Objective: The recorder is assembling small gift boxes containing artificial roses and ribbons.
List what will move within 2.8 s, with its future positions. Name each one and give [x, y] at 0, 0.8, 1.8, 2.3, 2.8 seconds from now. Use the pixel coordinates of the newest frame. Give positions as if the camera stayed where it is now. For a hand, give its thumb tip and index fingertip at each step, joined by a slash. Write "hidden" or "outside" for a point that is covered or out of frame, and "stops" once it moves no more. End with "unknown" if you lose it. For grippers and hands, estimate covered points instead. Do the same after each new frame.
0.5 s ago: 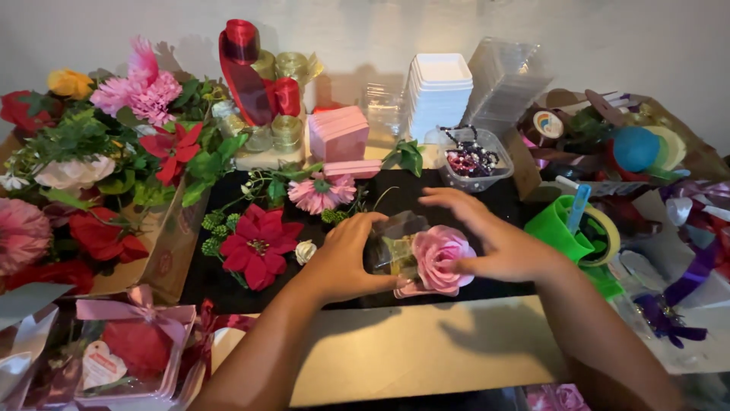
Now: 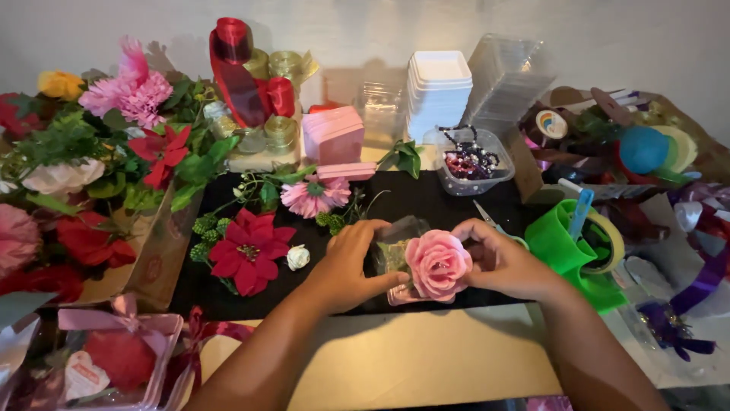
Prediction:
pink artificial rose: [438, 265] [427, 262] [416, 266] [419, 261] [423, 261]
small clear plastic gift box: [403, 253] [409, 261] [414, 266] stops
left hand: [403, 281]/[385, 225] [412, 293]/[397, 230] [414, 297]/[401, 237] [415, 298]/[403, 230] [418, 296]/[414, 227]
right hand: [459, 279]/[451, 245] [461, 261]/[446, 250] [462, 249]/[442, 230] [444, 295]/[436, 217] [440, 291]/[431, 223]

